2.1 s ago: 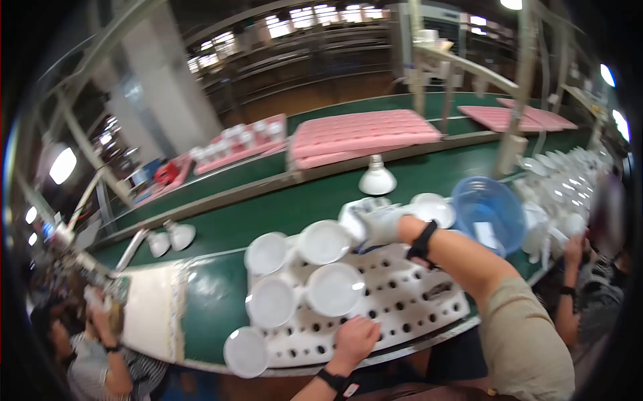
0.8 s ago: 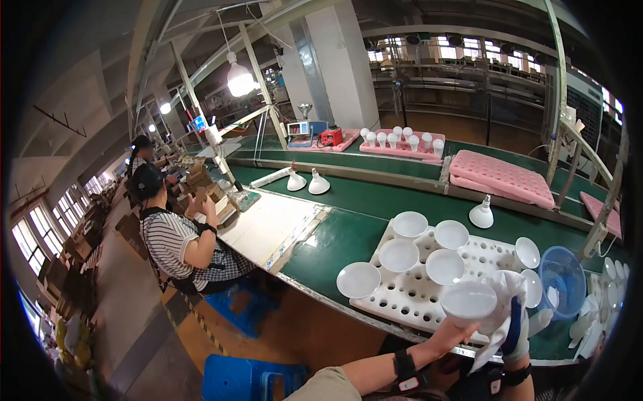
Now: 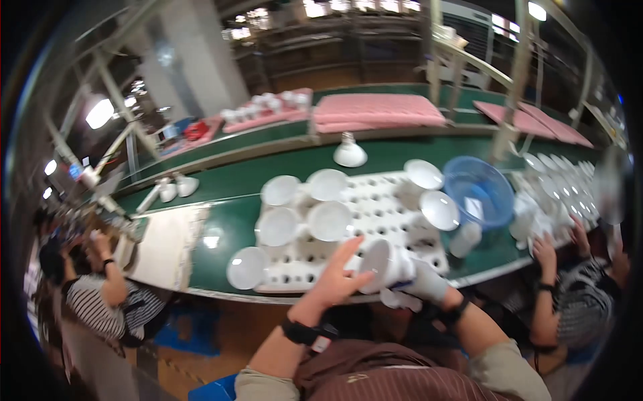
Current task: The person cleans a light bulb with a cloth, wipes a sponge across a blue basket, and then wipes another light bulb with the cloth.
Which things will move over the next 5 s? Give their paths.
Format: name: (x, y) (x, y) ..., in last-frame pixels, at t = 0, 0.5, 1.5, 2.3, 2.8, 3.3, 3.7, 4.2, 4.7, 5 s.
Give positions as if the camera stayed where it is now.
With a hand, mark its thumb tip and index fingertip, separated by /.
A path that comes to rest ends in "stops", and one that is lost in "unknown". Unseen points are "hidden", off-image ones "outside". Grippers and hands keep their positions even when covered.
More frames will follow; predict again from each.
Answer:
left hand: (369, 274)/(360, 238) (369, 271)/(369, 244) (379, 278)/(378, 237) (376, 267)/(372, 239) (376, 264)/(370, 242) (375, 261)/(370, 246) (375, 270)/(371, 244) (376, 264)/(370, 244) (378, 257)/(373, 245) (374, 271)/(370, 245)

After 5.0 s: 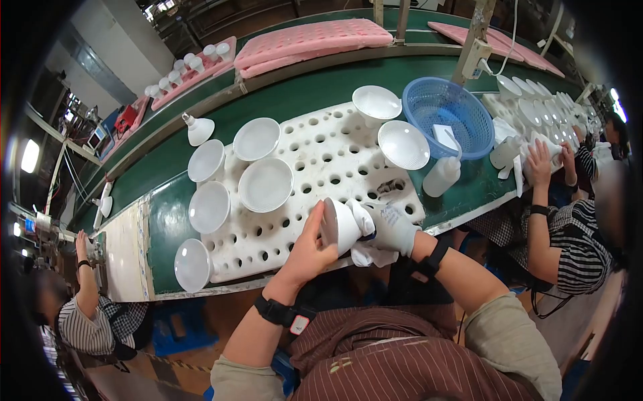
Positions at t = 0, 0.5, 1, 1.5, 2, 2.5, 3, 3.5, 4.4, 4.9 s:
left hand: (332, 239)/(322, 204) (332, 243)/(322, 202) (332, 230)/(323, 200) (335, 222)/(331, 202) (333, 223)/(326, 205) (333, 250)/(336, 223) (340, 244)/(336, 230) (337, 244)/(330, 228) (331, 239)/(325, 219) (332, 214)/(327, 192)

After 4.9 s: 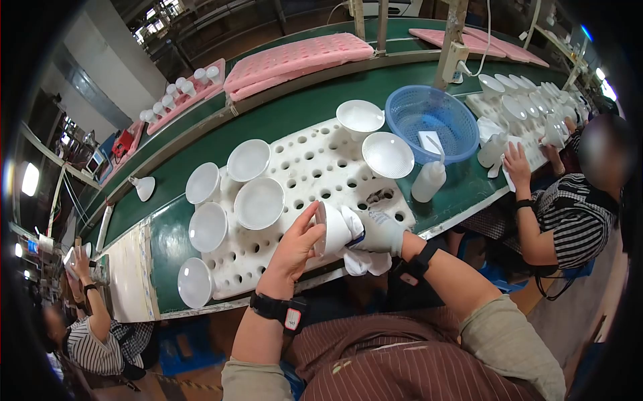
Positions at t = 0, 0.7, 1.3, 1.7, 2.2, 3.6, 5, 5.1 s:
left hand: (323, 227)/(317, 207) (325, 230)/(316, 207) (324, 231)/(315, 211) (326, 218)/(318, 208) (325, 218)/(321, 206) (319, 255)/(313, 221) (322, 234)/(317, 209) (326, 220)/(320, 204)

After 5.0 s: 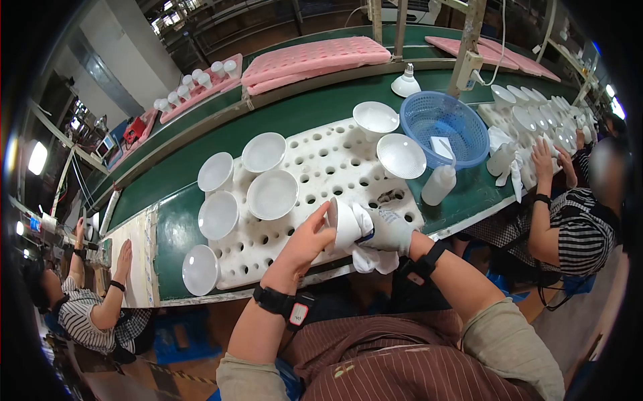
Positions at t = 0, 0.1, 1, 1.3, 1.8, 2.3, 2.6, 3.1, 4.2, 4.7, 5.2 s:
white flared light bulb: (343, 224) (343, 224) (343, 235) (344, 235) (344, 238) (344, 238) (344, 235) (344, 237) (343, 240) stops
left hand: (334, 227)/(329, 204) (339, 214)/(332, 200) (335, 222)/(329, 203) (336, 225)/(327, 206) (335, 235)/(324, 208) (336, 230)/(328, 212) (335, 218)/(328, 208) (337, 217)/(328, 206) (334, 210)/(339, 206) (334, 212)/(334, 207) (337, 228)/(327, 207)

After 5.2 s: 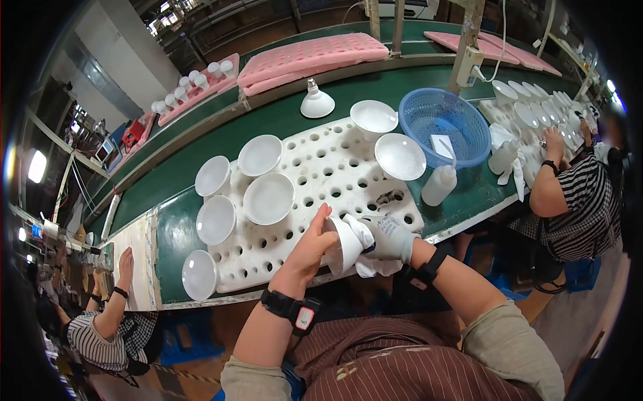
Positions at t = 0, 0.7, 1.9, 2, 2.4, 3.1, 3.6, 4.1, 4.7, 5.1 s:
white flared light bulb: (342, 246) (345, 230) (333, 242) (333, 240) (333, 241) (333, 242) (340, 247) (348, 241) (364, 199) (354, 226)
white cleaning cloth: (367, 254) (371, 233) (355, 235) (354, 234) (354, 234) (354, 233) (360, 237) (367, 240) (383, 249) (385, 222)
left hand: (334, 232)/(325, 209) (343, 245)/(324, 189) (329, 251)/(313, 210) (329, 246)/(318, 207) (328, 256)/(315, 211) (325, 230)/(317, 209) (331, 223)/(321, 210) (335, 231)/(322, 211) (360, 223)/(337, 180) (340, 211)/(332, 203)
right hand: (358, 252)/(352, 234) (359, 235)/(358, 222) (350, 242)/(341, 210) (349, 242)/(341, 209) (348, 244)/(340, 209) (349, 242)/(342, 210) (360, 249)/(348, 225) (361, 253)/(359, 222) (362, 225)/(358, 207) (360, 238)/(356, 210)

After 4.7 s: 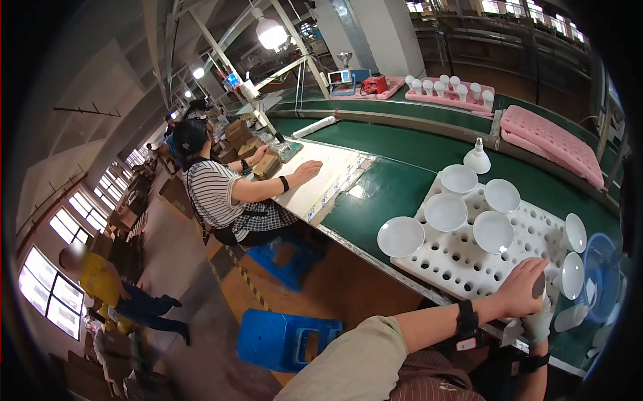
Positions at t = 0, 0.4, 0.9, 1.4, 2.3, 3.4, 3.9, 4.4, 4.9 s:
white flared light bulb: (540, 286) (514, 299) (510, 302) (503, 305) (499, 282) (473, 336) (478, 335) (483, 334) (488, 332)
white cleaning cloth: (513, 331) (529, 313) (520, 306) (517, 308) (495, 336) (496, 340) (490, 335) (503, 328) (518, 332)
left hand: (533, 299)/(542, 259) (523, 281)/(517, 271) (514, 310)/(521, 265) (515, 274)/(513, 267) (500, 303)/(510, 295) (473, 354)/(485, 343) (482, 351)/(496, 335) (483, 338)/(494, 327) (479, 325)/(479, 323)
right hand: (519, 303)/(526, 288) (506, 311)/(522, 290) (510, 310)/(521, 293) (509, 311)/(520, 294) (497, 327)/(505, 311) (499, 314)/(502, 301) (480, 351)/(490, 323) (491, 357)/(507, 330) (537, 324)/(532, 310)

